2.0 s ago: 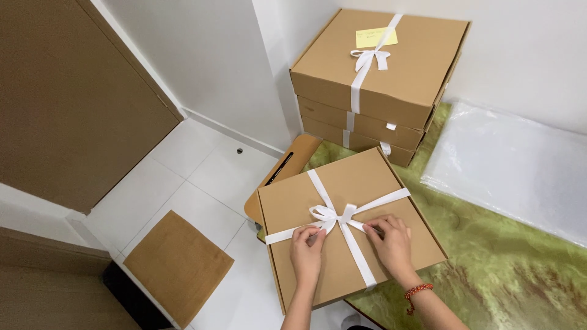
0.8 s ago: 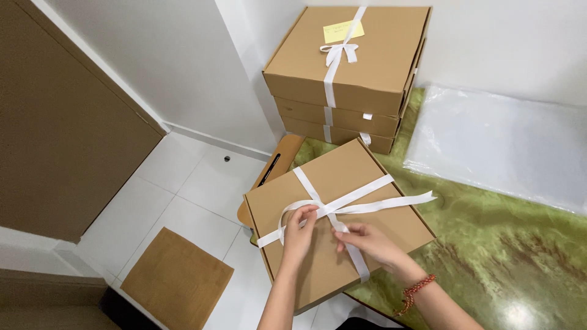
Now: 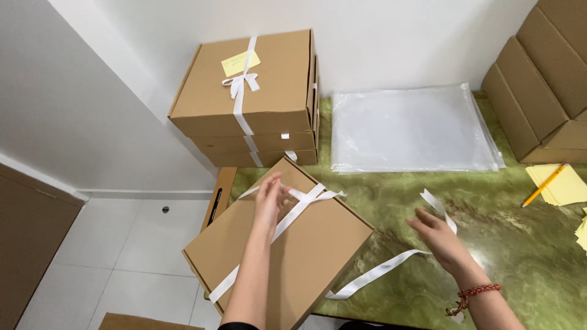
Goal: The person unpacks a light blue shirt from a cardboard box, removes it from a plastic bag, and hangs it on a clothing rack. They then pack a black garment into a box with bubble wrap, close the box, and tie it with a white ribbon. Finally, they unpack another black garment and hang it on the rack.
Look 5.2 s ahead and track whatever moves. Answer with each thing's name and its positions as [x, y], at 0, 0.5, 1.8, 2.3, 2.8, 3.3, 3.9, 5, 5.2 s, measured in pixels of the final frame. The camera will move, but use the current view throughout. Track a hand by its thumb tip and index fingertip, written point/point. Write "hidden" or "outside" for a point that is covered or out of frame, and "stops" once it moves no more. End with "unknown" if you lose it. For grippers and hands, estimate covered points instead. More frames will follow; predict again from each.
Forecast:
brown cardboard box: [278, 249] [281, 238] [384, 236] [409, 243] [423, 244] [423, 251] [432, 257] [442, 159] [426, 144]
white ribbon: [298, 206] [281, 232] [374, 232] [412, 231] [433, 229] [432, 238] [492, 202] [342, 235] [343, 235]
left hand: [279, 182]/[282, 176] [256, 192]/[254, 183] [300, 198]/[301, 197] [308, 175]/[301, 168] [414, 242]/[396, 213] [423, 248]/[413, 242] [490, 196]/[508, 201] [247, 237]/[217, 241] [276, 231]/[277, 219]
right hand: [407, 221]/[416, 209] [357, 216]/[350, 218] [487, 233]/[477, 235] [531, 256]/[521, 258] [545, 257]/[528, 262] [527, 258]/[506, 268] [553, 299]/[521, 272] [546, 209]/[538, 202] [503, 182]/[505, 184]

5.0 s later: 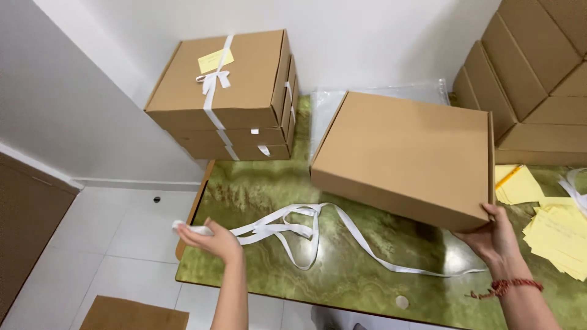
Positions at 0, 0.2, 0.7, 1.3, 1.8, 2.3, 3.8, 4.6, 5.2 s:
brown cardboard box: [405, 156] [391, 142] [383, 146] [375, 150] stops
white ribbon: [298, 225] [294, 224] [301, 230] [263, 286] [185, 324] outside outside outside outside
left hand: [206, 223]/[177, 225] [231, 218]/[232, 207] [267, 227]/[280, 254] [196, 263]/[219, 261] [121, 314]/[147, 303] outside outside outside outside/[150, 325]
right hand: [481, 205]/[478, 199] [445, 178]/[448, 181] [416, 206]/[427, 207] [278, 319]/[279, 315] [214, 320]/[228, 314] outside/[142, 319] outside [180, 316]/[174, 324] outside

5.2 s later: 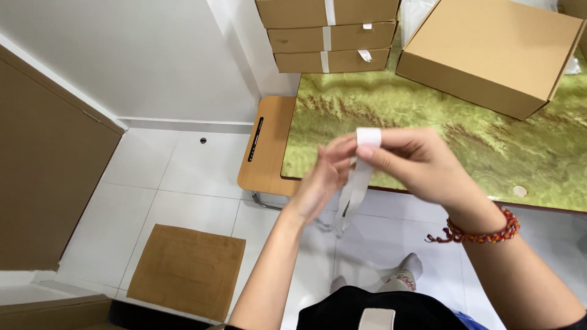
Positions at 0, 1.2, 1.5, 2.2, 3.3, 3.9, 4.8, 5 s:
white ribbon: [358, 174] [340, 197] [389, 171] [444, 163] outside outside outside outside
left hand: [320, 142]/[367, 140] [266, 158]/[278, 147] [350, 176]/[378, 180] [445, 147]/[426, 160] outside outside [566, 86]/[561, 87] [527, 94]/[525, 93]
right hand: [347, 151]/[331, 142] [386, 216]/[377, 228] [395, 132]/[373, 122] [499, 172]/[487, 180] outside outside outside [582, 84]/[557, 99]

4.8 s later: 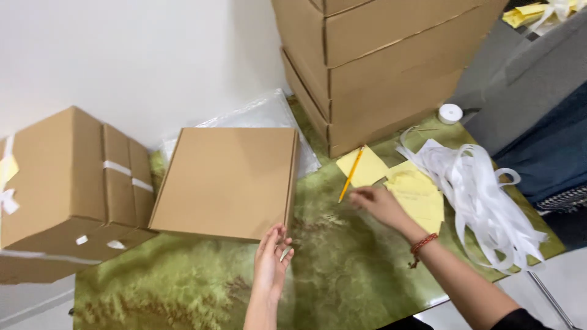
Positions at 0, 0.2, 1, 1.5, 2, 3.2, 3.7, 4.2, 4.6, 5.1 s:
brown cardboard box: [227, 183] [227, 183] [243, 198] [246, 237] [252, 237] [141, 329] [126, 319] stops
clear plastic zip bag: hidden hidden hidden hidden hidden [202, 325] [195, 322] [196, 322] outside outside
left hand: [276, 232]/[280, 226] [248, 255]/[253, 247] [228, 276]/[225, 272] [235, 306]/[242, 298] [214, 310]/[218, 296] outside outside outside outside outside
right hand: [351, 196]/[348, 196] [293, 218]/[297, 219] [313, 230]/[314, 218] [315, 241]/[314, 224] [333, 240]/[333, 222] [280, 279]/[276, 261] [244, 308]/[220, 276] [242, 294]/[216, 264] [186, 284]/[176, 265] [159, 273]/[151, 265]

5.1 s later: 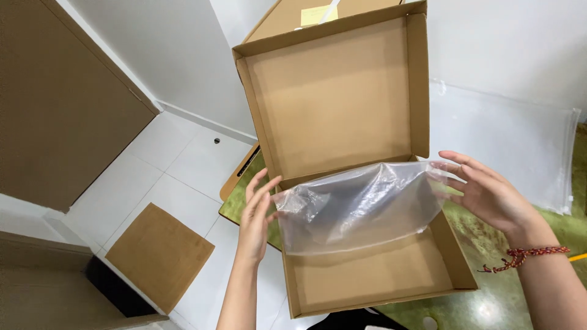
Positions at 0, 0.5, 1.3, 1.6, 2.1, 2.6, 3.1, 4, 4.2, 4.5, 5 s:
clear plastic zip bag: [358, 209] [392, 241] [350, 224] [362, 240] [338, 294] [338, 315] [423, 267] [408, 268] [404, 253] [423, 265] [424, 262]
folded black garment: [344, 197] [370, 233] outside stops
left hand: [268, 193]/[280, 180] [259, 206]/[275, 184] [573, 276]/[575, 236] outside/[581, 276] [556, 303]/[532, 305] [538, 309]/[510, 308] [486, 297]/[465, 307] outside outside [398, 325]/outside [410, 316]/[402, 328]
right hand: [463, 167]/[438, 156] [534, 207]/[487, 216] [551, 270]/[530, 262] [564, 278]/[546, 268] [527, 279]/[518, 281] [510, 275]/[500, 281] [542, 229]/[532, 233] [567, 215]/[556, 223] [565, 226]/[550, 234] [567, 222]/[553, 230] [563, 224]/[562, 215]

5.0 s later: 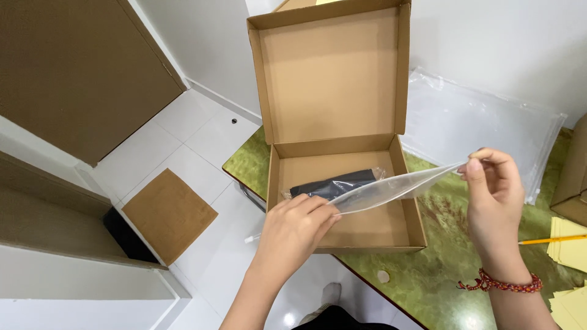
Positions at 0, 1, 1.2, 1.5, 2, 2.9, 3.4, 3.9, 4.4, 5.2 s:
clear plastic zip bag: [367, 194] [402, 243] [400, 245] [390, 254] [386, 223] [386, 191] [343, 186] [342, 181] [394, 170] hidden
folded black garment: [334, 186] [334, 186] [334, 186] [333, 180] [314, 127] [301, 101] [405, 169] [485, 184] outside hidden
left hand: [336, 212]/[329, 220] [332, 278]/[390, 236] [347, 304]/[410, 252] [324, 214]/[325, 186] [319, 200]/[309, 186] [295, 157]/[296, 162] [250, 153]/[254, 159] [282, 148]/[276, 138] outside outside
right hand: [471, 162]/[473, 157] [369, 258]/[356, 247] [342, 238]/[344, 220] [346, 193]/[356, 202] [327, 170]/[354, 187] [345, 162]/[359, 152] [427, 185]/[436, 174] [494, 201]/[510, 192] outside outside

